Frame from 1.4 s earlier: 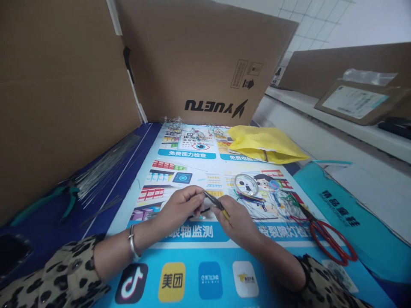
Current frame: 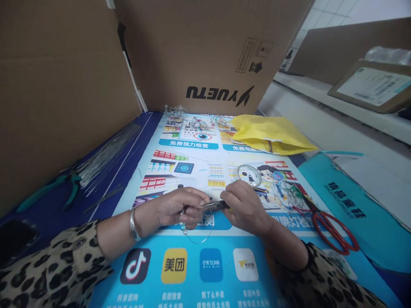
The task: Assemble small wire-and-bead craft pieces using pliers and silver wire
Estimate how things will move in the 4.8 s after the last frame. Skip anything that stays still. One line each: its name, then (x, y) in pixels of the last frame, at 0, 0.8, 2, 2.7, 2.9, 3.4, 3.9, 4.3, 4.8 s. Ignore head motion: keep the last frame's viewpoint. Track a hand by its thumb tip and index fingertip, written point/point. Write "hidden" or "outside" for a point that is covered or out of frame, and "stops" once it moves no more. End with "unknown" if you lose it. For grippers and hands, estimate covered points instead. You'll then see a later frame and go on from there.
yellow-handled pliers: (222, 204) (221, 208) (221, 201) (222, 194) (223, 193) (222, 194) (215, 183) stops
silver wire loop with bead: (196, 224) (191, 228) (193, 215) (199, 205) (198, 205) (197, 201) (194, 185) (193, 189) (190, 190)
left hand: (205, 210)/(202, 207) (206, 213)/(195, 211) (208, 199)/(199, 204) (206, 187)/(200, 196) (205, 186)/(200, 197) (205, 186)/(199, 196) (197, 175)/(196, 183) (197, 179)/(198, 184) (196, 180)/(196, 187)
right hand: (224, 202)/(221, 201) (226, 203)/(221, 204) (222, 201)/(224, 203) (221, 198)/(221, 196) (221, 197)/(221, 196) (218, 197)/(220, 198) (209, 186)/(210, 187) (211, 187)/(212, 185) (212, 188)/(211, 185)

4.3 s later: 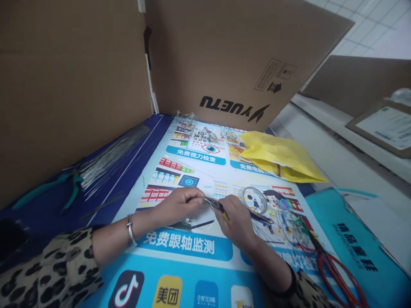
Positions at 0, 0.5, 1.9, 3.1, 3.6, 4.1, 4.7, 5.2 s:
yellow-handled pliers: (219, 207) (220, 209) (222, 215) (227, 210) (223, 218) (222, 224) stops
silver wire loop with bead: (198, 212) (195, 213) (202, 214) (198, 219) (195, 231) (195, 235) (194, 234) (194, 229)
left hand: (203, 201)/(203, 207) (203, 203)/(202, 211) (199, 207)/(197, 214) (204, 210)/(196, 213) (204, 219)/(199, 217) (202, 227)/(203, 222) stops
right hand: (216, 209)/(216, 207) (217, 211)/(216, 207) (213, 219)/(213, 218) (219, 215)/(218, 208) (219, 218)/(216, 213) (223, 218)/(221, 220) (222, 216)/(225, 224) (219, 217)/(224, 223)

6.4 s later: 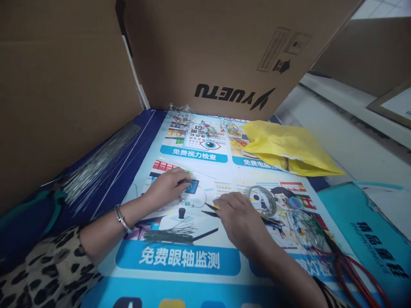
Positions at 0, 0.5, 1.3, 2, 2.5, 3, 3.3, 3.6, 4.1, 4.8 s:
right hand: (220, 210)/(212, 204) (209, 203)/(197, 199) (207, 206)/(199, 204) (202, 196)/(198, 188) (202, 197)/(196, 193) (202, 197)/(199, 191) (200, 195)/(200, 190) (198, 188)/(196, 185) (197, 187)/(197, 187) (198, 185)/(197, 186)

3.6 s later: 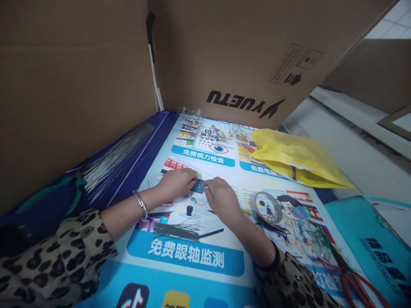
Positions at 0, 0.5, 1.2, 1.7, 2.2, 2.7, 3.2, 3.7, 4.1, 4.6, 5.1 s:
left hand: (193, 181)/(193, 183) (193, 182)/(194, 184) (193, 183)/(199, 183) (193, 183)/(200, 185) (191, 193)/(196, 192) (194, 198)/(195, 202) (191, 195)/(195, 185) (192, 204)/(197, 186) (190, 197)/(196, 183) (192, 196)/(202, 184) (195, 198)/(200, 188)
right hand: (206, 188)/(204, 185) (205, 187)/(204, 187) (206, 185)/(205, 187) (206, 185)/(205, 186) (211, 197)/(204, 191) (205, 197)/(204, 199) (206, 198)/(206, 190) (200, 199)/(200, 182) (201, 197)/(202, 182) (197, 202)/(200, 179) (197, 202)/(200, 182)

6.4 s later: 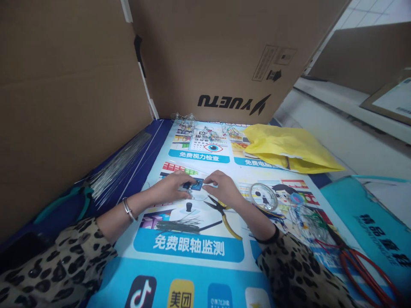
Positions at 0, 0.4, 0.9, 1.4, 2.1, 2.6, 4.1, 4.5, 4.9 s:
left hand: (191, 197)/(197, 185) (194, 198)/(199, 190) (197, 196)/(197, 184) (190, 184)/(194, 178) (196, 190)/(196, 180) (195, 190)/(197, 180) (191, 189)/(198, 178) (180, 171)/(184, 170) (176, 161)/(178, 162)
right hand: (204, 187)/(204, 184) (206, 182)/(205, 184) (207, 179)/(205, 181) (207, 183)/(205, 180) (211, 191)/(207, 181) (211, 191)/(208, 181) (205, 195)/(205, 181) (226, 172)/(225, 177) (222, 179)/(222, 181)

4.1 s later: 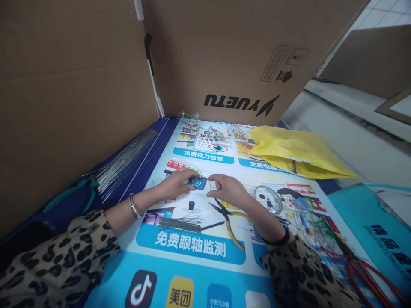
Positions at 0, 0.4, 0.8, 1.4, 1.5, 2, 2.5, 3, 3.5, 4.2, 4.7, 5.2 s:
yellow-handled pliers: (225, 212) (225, 212) (225, 212) (225, 212) (225, 212) (225, 212) (225, 212) (225, 212) (227, 202) (237, 199) (245, 192) (244, 195)
straight silver wire strand: hidden (208, 168) (205, 166) (208, 167) (210, 167) (228, 155) (223, 157) (208, 155) (213, 149) (235, 173) (226, 166) (221, 173)
left hand: (194, 188)/(201, 178) (184, 170)/(187, 169) (180, 160)/(182, 161) (185, 161)/(186, 164) (189, 160)/(189, 162) (202, 154)/(203, 156) (192, 160)/(200, 159) (208, 153)/(206, 151) (220, 167)/(215, 166) (237, 185)/(234, 184) (225, 171)/(223, 170) (224, 172)/(222, 173)
right hand: (207, 195)/(208, 181) (230, 173)/(229, 178) (226, 180)/(225, 182) (228, 181)/(224, 181) (229, 179)/(225, 181) (253, 167)/(245, 166) (251, 166)/(246, 161) (249, 220)/(241, 219) (244, 212)/(234, 206) (246, 202)/(227, 203) (240, 208)/(238, 189) (247, 201)/(245, 187)

